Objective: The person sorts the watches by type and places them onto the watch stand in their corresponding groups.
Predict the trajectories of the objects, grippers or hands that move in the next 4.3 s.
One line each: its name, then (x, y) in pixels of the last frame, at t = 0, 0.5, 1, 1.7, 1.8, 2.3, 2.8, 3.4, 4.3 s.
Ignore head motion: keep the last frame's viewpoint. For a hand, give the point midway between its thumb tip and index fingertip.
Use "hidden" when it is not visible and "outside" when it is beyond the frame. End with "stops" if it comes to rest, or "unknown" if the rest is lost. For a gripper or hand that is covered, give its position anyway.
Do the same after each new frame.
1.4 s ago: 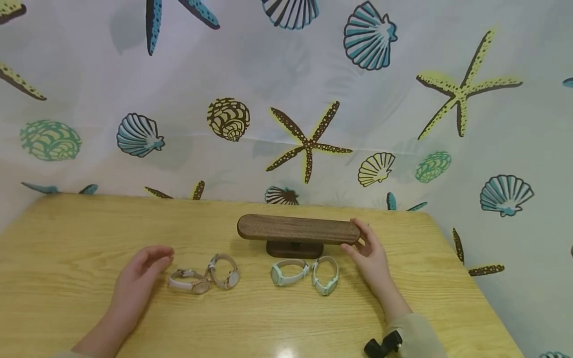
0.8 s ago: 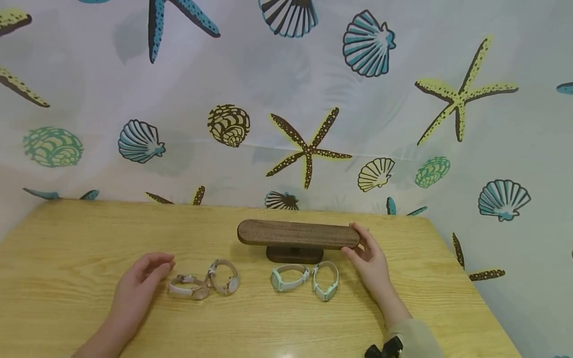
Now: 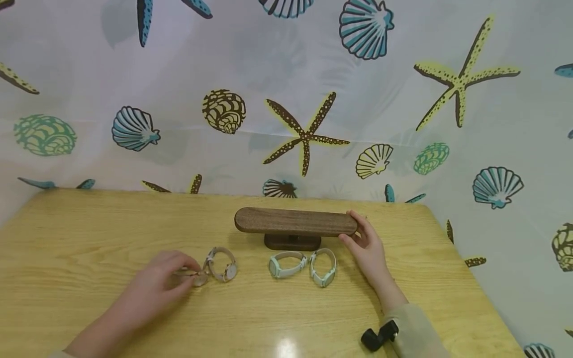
rose-gold round watch with pale pink strap: (195, 277) (194, 281) (195, 274) (194, 232) (201, 225) (228, 209) (238, 213) stops
left hand: (195, 265) (198, 275) (200, 267) (199, 227) (204, 220) (227, 203) (230, 210) stops

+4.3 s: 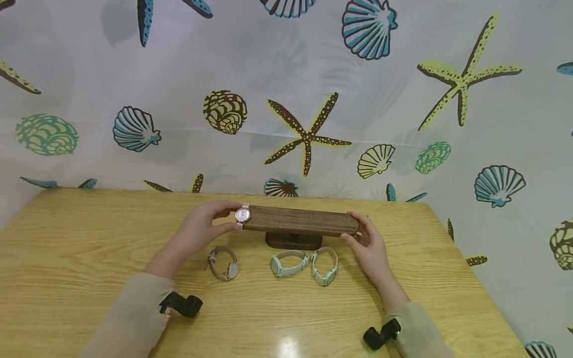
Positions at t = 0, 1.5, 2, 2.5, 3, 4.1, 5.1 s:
rose-gold round watch with pale pink strap: (243, 216) (255, 218) (269, 219) (278, 221) (288, 221) stops
left hand: (233, 212) (242, 212) (256, 213) (264, 213) (274, 215) (233, 235) (225, 260)

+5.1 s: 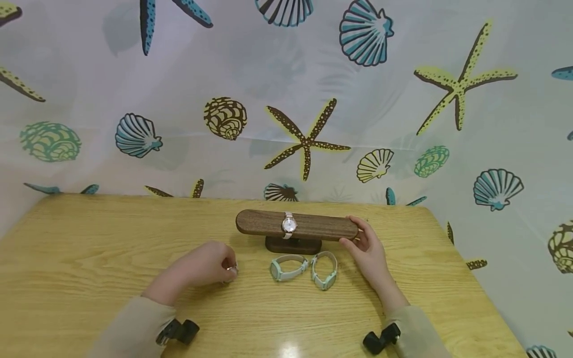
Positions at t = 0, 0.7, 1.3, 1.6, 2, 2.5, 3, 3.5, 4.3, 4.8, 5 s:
white-faced round watch with pale strap: (230, 270) (220, 233) (230, 222) (235, 222) (240, 222) (242, 222) (242, 222) (251, 222) (266, 223) stops
left hand: (225, 264) (217, 228) (219, 214) (223, 214) (228, 212) (230, 214) (233, 218) (240, 217) (253, 220) (248, 217) (241, 213)

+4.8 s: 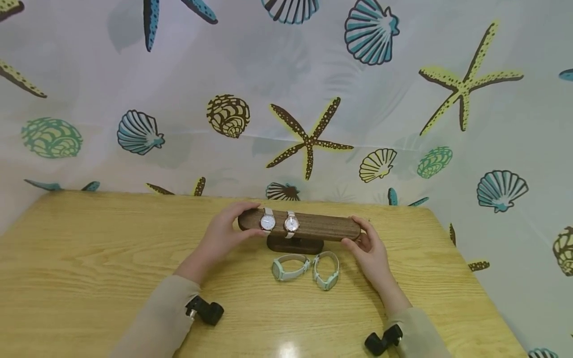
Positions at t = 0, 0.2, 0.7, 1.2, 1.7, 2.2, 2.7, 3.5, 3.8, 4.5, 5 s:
mint green square watch: (290, 267) (290, 267) (290, 267) (290, 267) (290, 267) (283, 269) (282, 269) (303, 242) (329, 221) (351, 219) (350, 223)
left hand: (250, 216) (243, 212) (236, 211) stops
right hand: (327, 223) (327, 223) (327, 223) (320, 226) (278, 260) (270, 266) (272, 267) (298, 242) (318, 225) (335, 220) (334, 221)

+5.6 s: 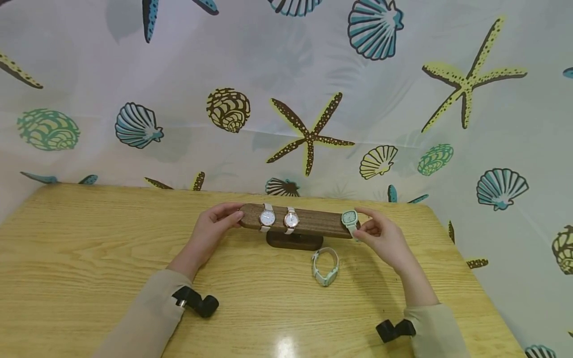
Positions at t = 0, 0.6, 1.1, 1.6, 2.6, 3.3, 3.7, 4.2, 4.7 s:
mint green square watch: (350, 221) (351, 222) (352, 222) (348, 223) (328, 223) (317, 223) stops
right hand: (332, 216) (332, 215) (332, 217) (328, 218) (309, 219) (300, 219) (304, 219) (303, 251) (306, 265)

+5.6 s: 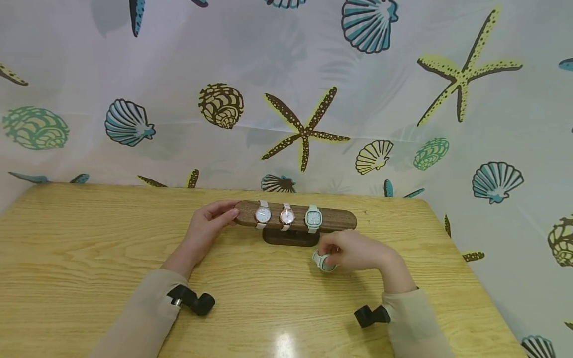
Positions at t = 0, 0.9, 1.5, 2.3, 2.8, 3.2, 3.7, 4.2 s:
mint green square watch: (323, 261) (355, 212) (355, 217) (352, 221) (349, 221) (339, 220) (330, 220) hidden
right hand: (305, 253) (334, 203) (335, 205) (330, 214) (326, 215) (317, 215) (308, 215) unknown

